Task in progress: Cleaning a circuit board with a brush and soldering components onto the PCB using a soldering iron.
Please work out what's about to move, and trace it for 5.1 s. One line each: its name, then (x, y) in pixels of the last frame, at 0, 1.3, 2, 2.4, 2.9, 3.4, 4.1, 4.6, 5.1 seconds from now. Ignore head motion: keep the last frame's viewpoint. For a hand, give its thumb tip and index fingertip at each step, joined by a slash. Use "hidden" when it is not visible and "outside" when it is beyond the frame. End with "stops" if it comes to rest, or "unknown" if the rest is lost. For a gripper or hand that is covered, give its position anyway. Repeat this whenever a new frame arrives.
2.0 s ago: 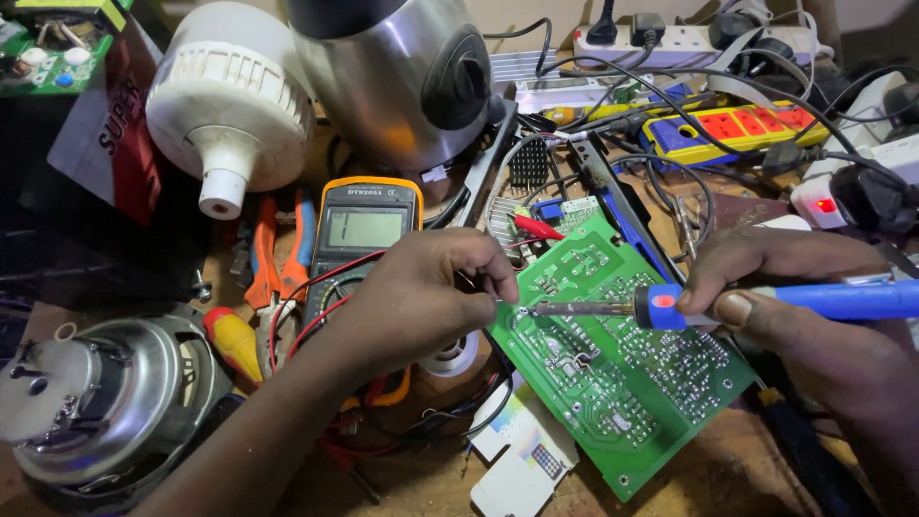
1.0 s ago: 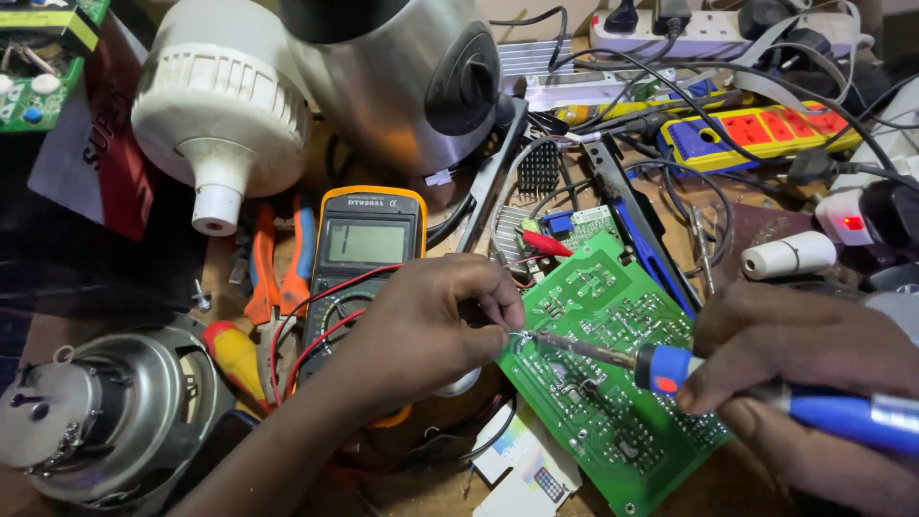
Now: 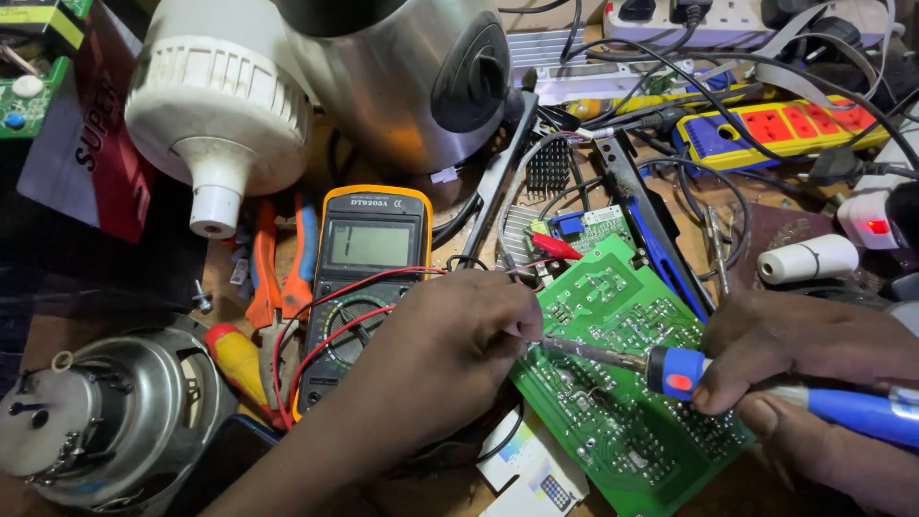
blue soldering iron: (718, 382) (716, 394) (723, 379) (724, 375) (722, 377) (755, 354) (743, 357) (747, 350) (749, 351)
left hand: (511, 342)/(519, 353) (501, 342)/(515, 338) (498, 345)/(514, 338) (502, 344)/(517, 334) (501, 345)/(517, 337) (502, 343)/(515, 337) (502, 343)/(513, 339) (507, 345)/(517, 338) (506, 344)/(521, 332)
right hand: (752, 404)/(705, 412) (752, 411)/(701, 424) (751, 386)/(709, 404) (758, 383)/(712, 397) (753, 387)/(708, 401) (799, 344)/(756, 364) (769, 344)/(732, 364) stops

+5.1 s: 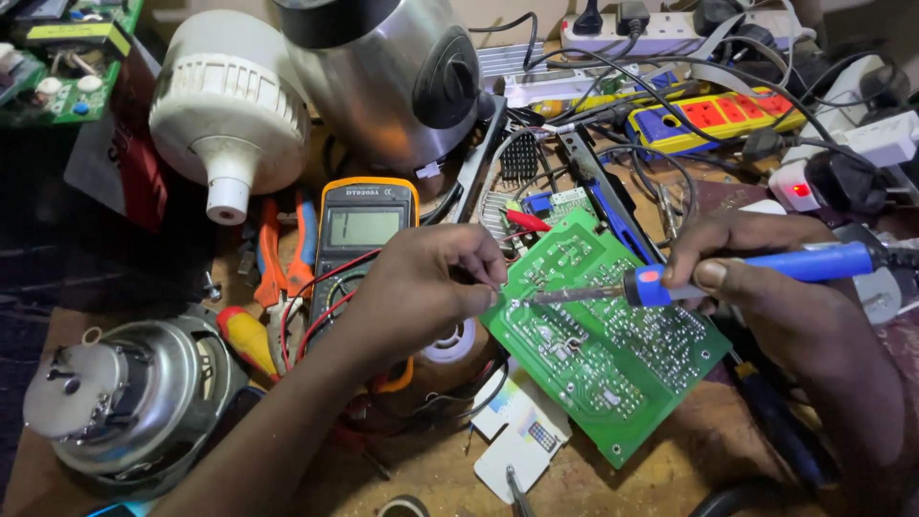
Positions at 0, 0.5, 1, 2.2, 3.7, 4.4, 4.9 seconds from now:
blue soldering iron: (686, 280) (689, 300) (719, 282) (731, 268) (716, 303) (709, 292) (712, 290)
right hand: (701, 269)/(677, 291) (696, 292)/(670, 304) (741, 264)/(721, 293) (755, 253)/(715, 254) (741, 321)/(751, 354) (727, 302)/(741, 340) (740, 292)/(738, 329)

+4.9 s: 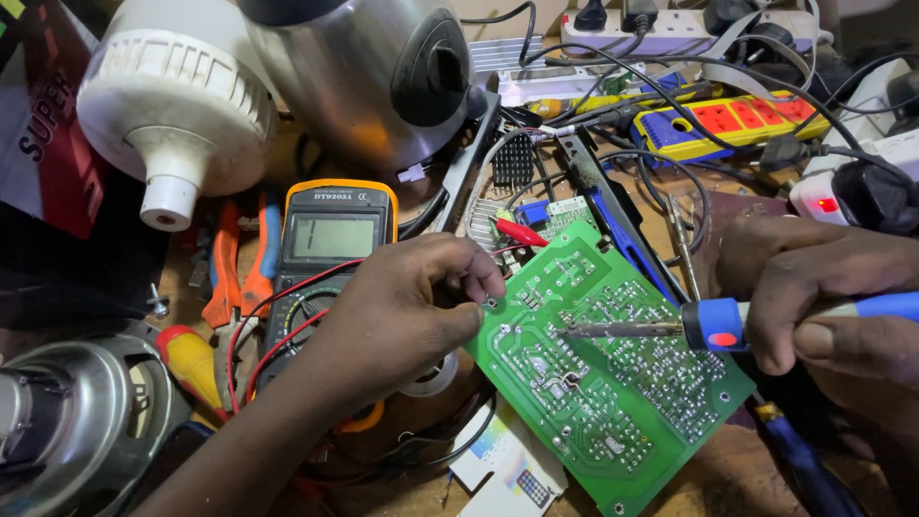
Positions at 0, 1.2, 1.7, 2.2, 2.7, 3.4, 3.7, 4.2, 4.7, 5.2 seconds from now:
blue soldering iron: (747, 323) (749, 328) (749, 328) (758, 330) (748, 334) (737, 338) (739, 340) (755, 329) stops
right hand: (788, 329)/(779, 371) (790, 333)/(779, 379) (774, 343)/(781, 381) (787, 332)/(789, 381) (785, 341)/(782, 389) (775, 350)/(765, 398) (775, 346)/(767, 399) (790, 336)/(791, 374) (788, 331)/(790, 375) (802, 360)/(793, 379)

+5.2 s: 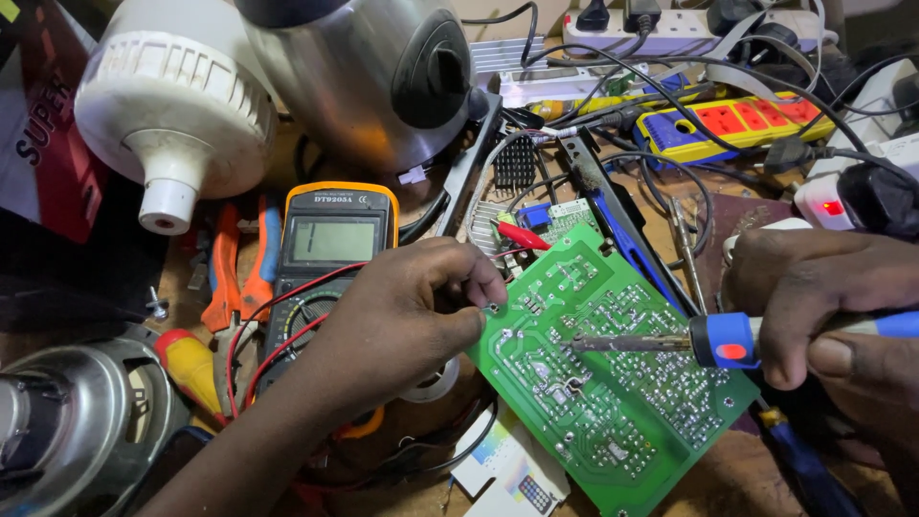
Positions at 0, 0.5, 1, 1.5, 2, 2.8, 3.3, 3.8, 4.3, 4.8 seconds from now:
blue soldering iron: (758, 339) (773, 334) (783, 342) (765, 346) (759, 342) (770, 341) (765, 340) (776, 337) (780, 341) (831, 310)
left hand: (469, 320)/(498, 308) (499, 316)/(526, 314) (525, 344)/(549, 345) (522, 351)/(541, 352) (524, 348)/(542, 351) (509, 356)/(540, 344) (511, 348)/(545, 341) (512, 350)/(543, 342) (448, 293)/(476, 274) (475, 298)/(495, 285)
right hand: (808, 366)/(799, 383) (830, 342)/(801, 375) (838, 362)/(796, 386) (811, 361)/(776, 388) (801, 361)/(767, 383) (822, 356)/(782, 384) (808, 356)/(781, 385) (827, 350)/(794, 382) (821, 360)/(788, 393) (872, 323)/(827, 343)

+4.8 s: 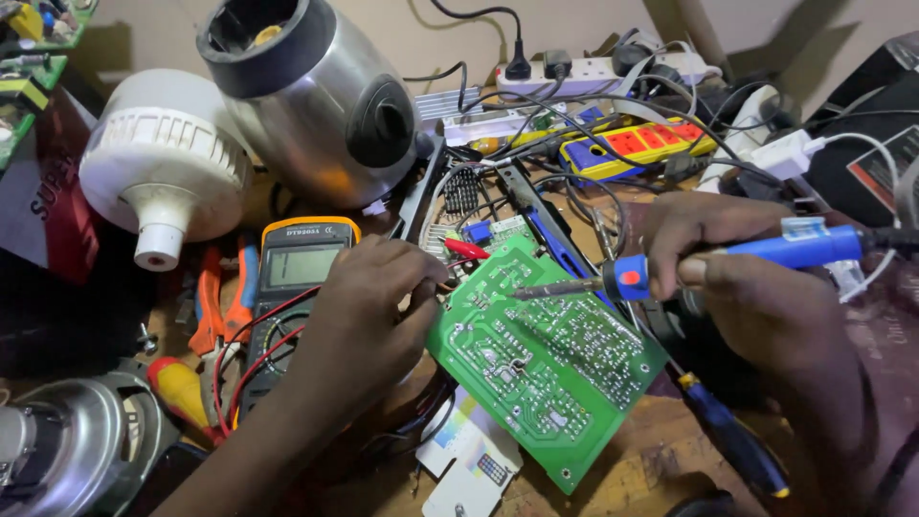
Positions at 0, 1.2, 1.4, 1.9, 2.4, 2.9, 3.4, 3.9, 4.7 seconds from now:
blue soldering iron: (669, 270) (656, 213) (655, 209) (640, 221) (640, 222) (644, 222) (642, 224) (640, 224) (673, 214)
left hand: (425, 301)/(441, 288) (416, 303)/(443, 295) (446, 285)/(443, 298) (445, 300)/(440, 316) (452, 306)/(446, 312) (455, 313)/(452, 306) (457, 313)/(451, 305) (456, 313)/(446, 308) (464, 311)/(447, 303)
right hand: (691, 274)/(674, 296) (694, 191)/(640, 188) (688, 175)/(626, 175) (666, 183)/(608, 190) (670, 184)/(612, 192) (673, 185)/(611, 193) (671, 186)/(608, 195) (671, 187)/(606, 197) (688, 187)/(654, 187)

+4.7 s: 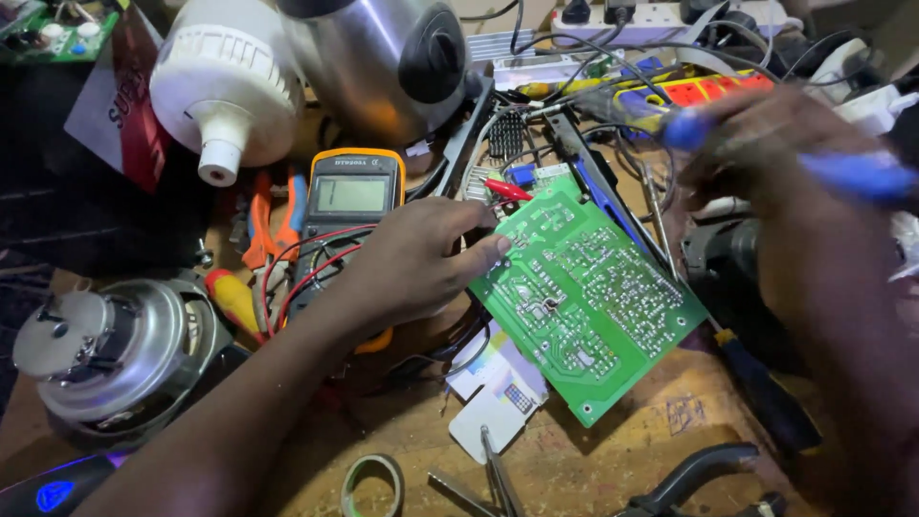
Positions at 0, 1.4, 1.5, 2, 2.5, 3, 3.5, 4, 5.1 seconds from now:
blue soldering iron: (740, 148) (723, 133) (720, 134) (801, 97) (733, 162) (701, 195) (691, 203) (687, 205) (696, 207)
green circuit board: (586, 296) (595, 268) (590, 263) (525, 214) (538, 223) (546, 220) stops
left hand: (505, 247)/(488, 241) (536, 289)/(558, 186) (541, 300)/(563, 202) (471, 217)/(485, 158) (489, 238)/(515, 176) (479, 243)/(520, 175) (480, 243)/(521, 178) stops
right hand: (762, 116)/(721, 120) (680, 168)/(721, 137) (678, 166)/(720, 138) (832, 107)/(800, 59) (775, 127)/(702, 139) (740, 193)/(689, 164) (728, 201)/(680, 170) (718, 206)/(674, 176) (734, 212)/(685, 176)

